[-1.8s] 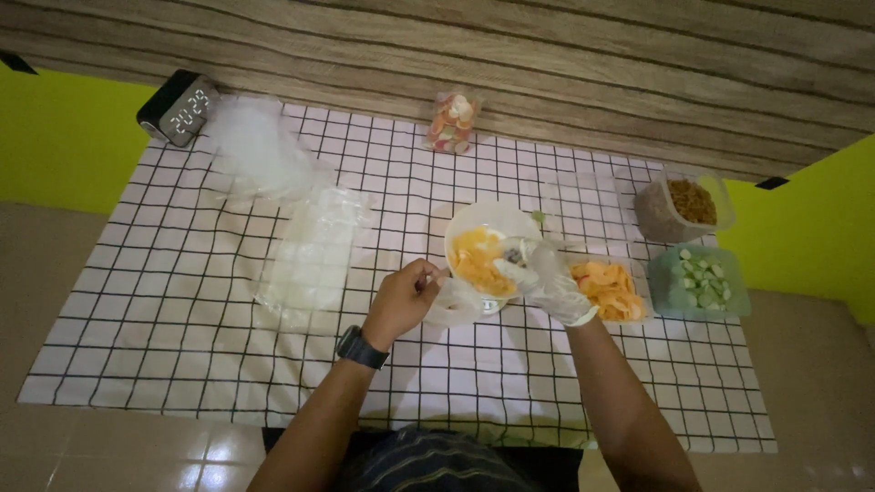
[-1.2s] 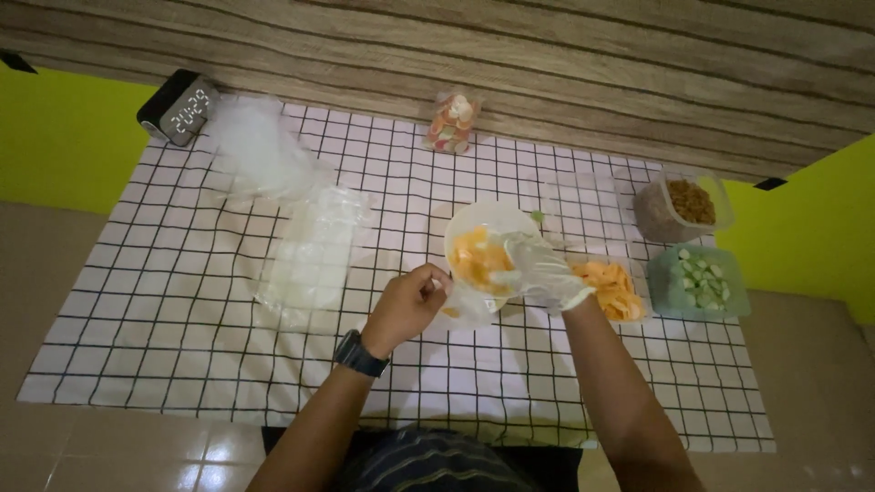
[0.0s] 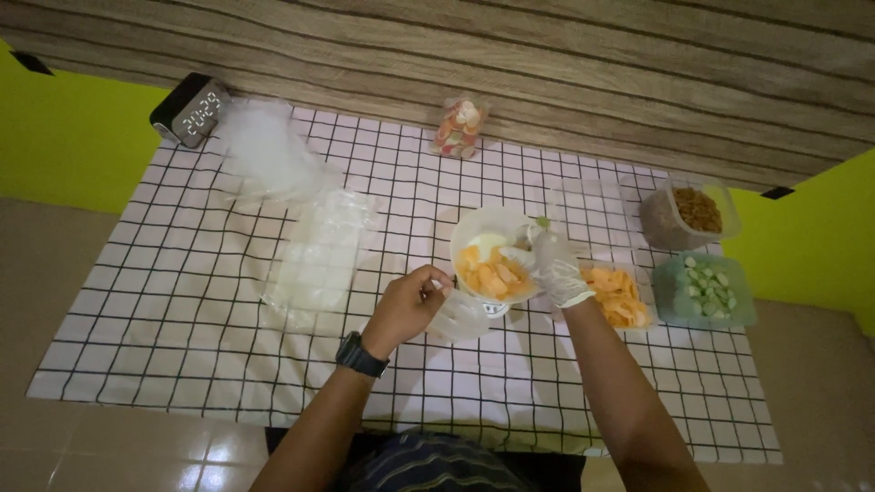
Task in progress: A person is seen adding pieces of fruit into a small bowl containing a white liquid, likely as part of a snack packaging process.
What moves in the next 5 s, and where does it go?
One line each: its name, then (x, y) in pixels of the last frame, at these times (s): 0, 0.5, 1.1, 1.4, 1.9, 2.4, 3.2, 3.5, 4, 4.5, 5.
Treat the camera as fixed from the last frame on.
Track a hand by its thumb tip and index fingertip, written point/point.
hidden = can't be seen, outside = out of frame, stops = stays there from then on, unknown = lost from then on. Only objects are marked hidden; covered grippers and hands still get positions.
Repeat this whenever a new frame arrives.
small clear plastic bag: (458, 316) (459, 313) (456, 310) (456, 315) (453, 313) (444, 308) (438, 302) (449, 298) stops
metal spoon: (521, 246) (520, 257) (487, 295) (487, 299) (484, 306) (488, 295) (484, 293) (516, 259) (519, 255) (522, 251) (524, 247)
left hand: (445, 290)/(449, 284) (445, 285)/(451, 279) (451, 305)/(442, 275) (434, 302)/(433, 268) (437, 298)/(447, 272) (432, 310)/(444, 266) (447, 352)/(416, 282) (461, 343)/(423, 278) (449, 330)/(428, 281) stops
right hand: (501, 252)/(509, 241) (503, 263)/(502, 249) (477, 292)/(478, 284) (472, 308)/(474, 291) (460, 315)/(467, 306) (466, 303)/(472, 295) (466, 293)/(470, 288) (490, 260)/(501, 254) (472, 283)/(476, 244) (500, 245)/(506, 244) (517, 232)/(519, 235)

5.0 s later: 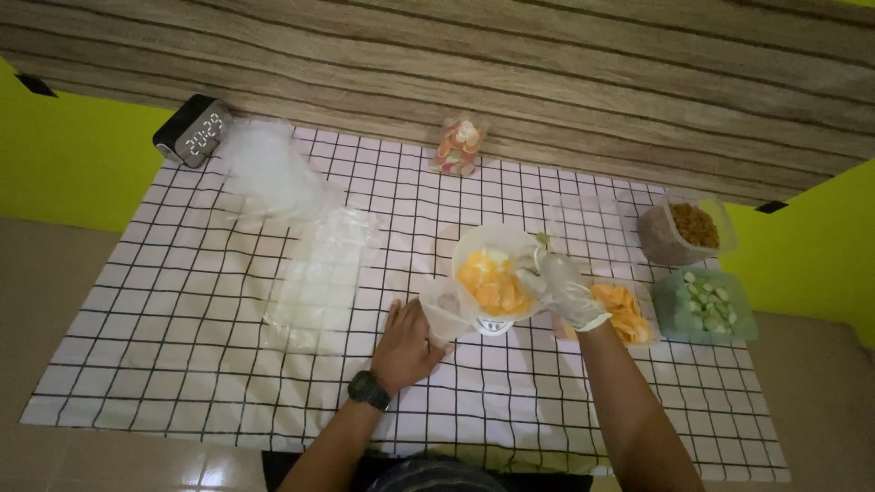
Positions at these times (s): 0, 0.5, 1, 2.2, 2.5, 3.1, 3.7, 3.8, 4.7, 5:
metal spoon: (525, 264) (493, 294) hidden (493, 280) (500, 261) (479, 280) (503, 262) (498, 267) hidden hidden
right hand: (518, 249)/(520, 251) (477, 275)/(485, 267) (482, 308)/(480, 257) (456, 296)/(457, 281) (442, 290)/(441, 277) (473, 287)/(482, 278) (487, 269)/(491, 264) (481, 274)/(480, 267) (473, 287)/(487, 276) (490, 263)/(506, 263)

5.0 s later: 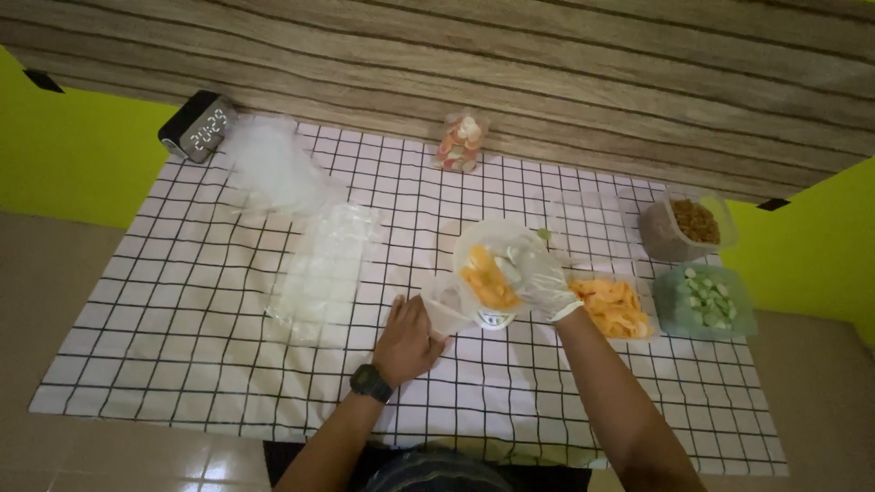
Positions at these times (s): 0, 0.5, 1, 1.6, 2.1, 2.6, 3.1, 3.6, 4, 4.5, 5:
metal spoon: hidden (524, 256) (502, 256) (514, 257) (529, 259) (539, 255) (498, 276) (512, 269) (522, 264) (533, 258) (537, 261)
right hand: (491, 259)/(506, 260) (491, 247)/(499, 239) (501, 260)/(501, 252) (493, 295)/(497, 267) (512, 254)/(519, 253) (538, 242)/(525, 248) (484, 276)/(481, 265) (492, 253)/(499, 253) (482, 278)/(491, 268) (520, 258)/(527, 254) (512, 270)/(518, 261)

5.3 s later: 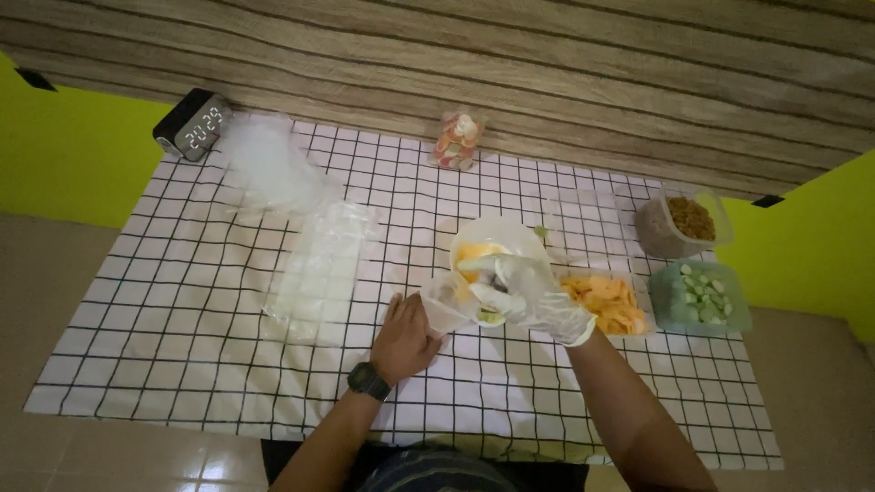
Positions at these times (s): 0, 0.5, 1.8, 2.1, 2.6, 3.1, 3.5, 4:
metal spoon: (492, 280) hidden hidden hidden (503, 278) (526, 260) (498, 278) hidden
right hand: (468, 289)/(466, 274) (495, 266)/(503, 255) (495, 270)/(503, 254) (490, 290)/(497, 273) (489, 296)/(500, 271) (516, 250)/(523, 250) (480, 277)/(484, 269) (475, 247)/(477, 242)

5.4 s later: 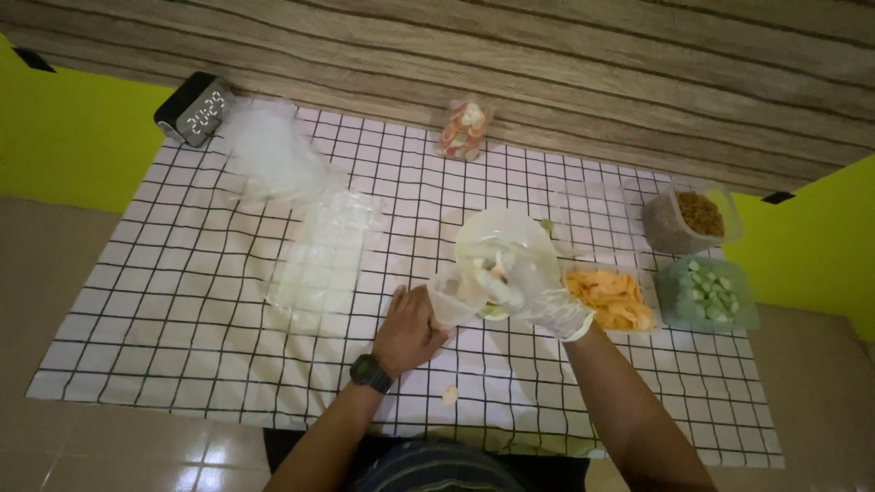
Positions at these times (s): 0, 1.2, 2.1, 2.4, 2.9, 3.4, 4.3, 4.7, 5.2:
metal spoon: (492, 269) (526, 246) hidden hidden hidden (489, 271) hidden hidden hidden
left hand: (450, 334)/(432, 292) (449, 333)/(432, 294) (451, 338)/(433, 292) (433, 285)/(444, 251) (442, 272)/(443, 265) (435, 282)/(434, 262) (460, 323)/(429, 255) (453, 323)/(426, 279) (453, 320)/(428, 280)
right hand: (483, 275)/(481, 258) (498, 261)/(498, 241) (476, 311)/(472, 283) (470, 336)/(466, 308) (460, 323)/(459, 306) (474, 290)/(474, 264) (469, 291)/(474, 253) (479, 293)/(482, 249) (511, 256)/(519, 236)

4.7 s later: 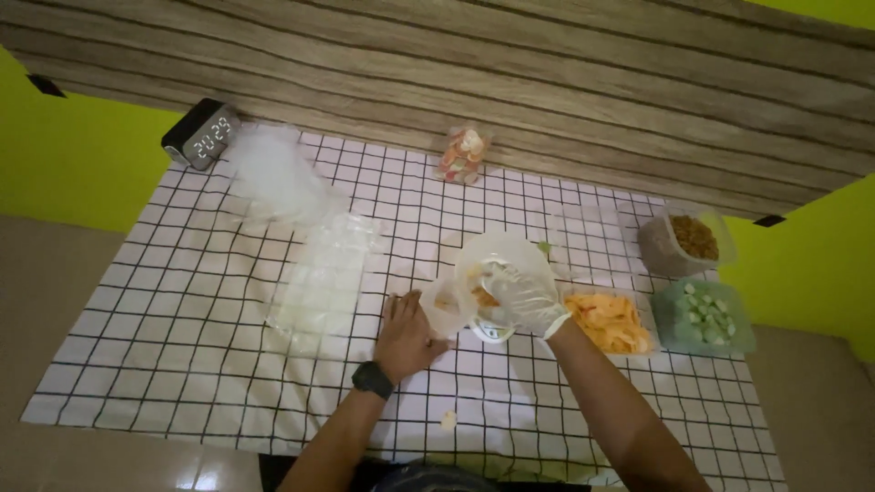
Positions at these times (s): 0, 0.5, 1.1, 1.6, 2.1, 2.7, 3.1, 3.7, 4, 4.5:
metal spoon: hidden hidden (521, 273) hidden hidden (523, 272) (502, 278) (509, 272) (512, 269) (538, 263)
right hand: (476, 316)/(479, 272) (508, 279)/(516, 260) (509, 258)/(525, 256) (498, 303)/(509, 261) (493, 309)/(496, 282) (493, 277)/(499, 270) (477, 292)/(476, 277) (474, 310)/(487, 289) (490, 285)/(502, 272) (519, 264)/(522, 262)

